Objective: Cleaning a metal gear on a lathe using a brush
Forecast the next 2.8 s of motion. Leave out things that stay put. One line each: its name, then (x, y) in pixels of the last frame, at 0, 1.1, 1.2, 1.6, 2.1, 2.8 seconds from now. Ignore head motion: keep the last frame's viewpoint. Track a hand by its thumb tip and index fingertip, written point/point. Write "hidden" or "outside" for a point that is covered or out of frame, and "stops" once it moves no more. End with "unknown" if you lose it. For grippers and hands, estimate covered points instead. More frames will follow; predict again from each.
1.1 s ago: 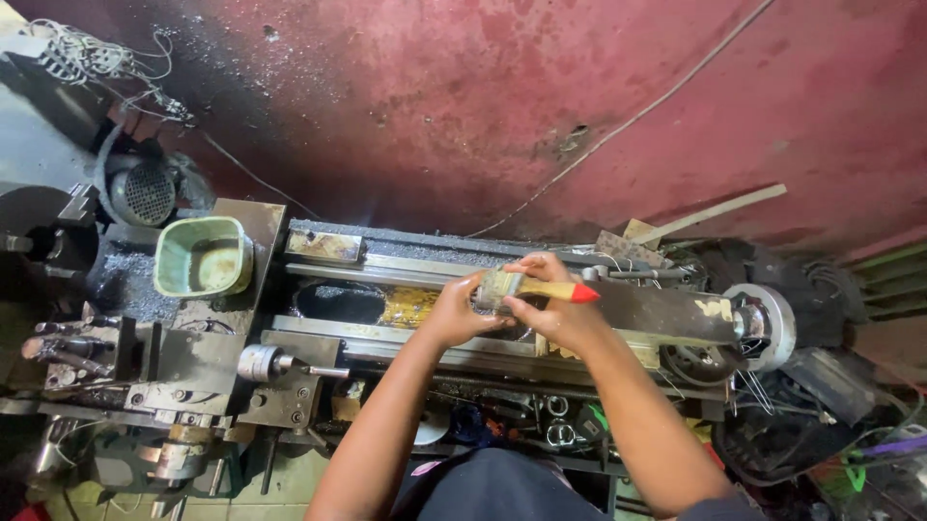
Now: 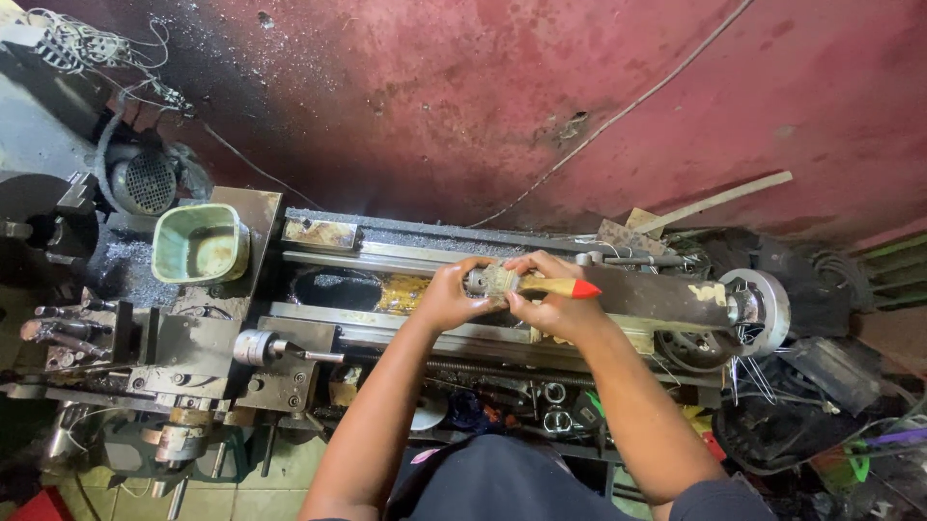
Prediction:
wooden paintbrush with red tip: (542, 285) (556, 298) (547, 306) (555, 293) (570, 284) (562, 283)
right hand: (507, 295)/(520, 277) (520, 308)/(530, 284) (511, 315)/(519, 295) (523, 305)/(530, 284) (531, 295)/(541, 281) (524, 298)/(536, 281)

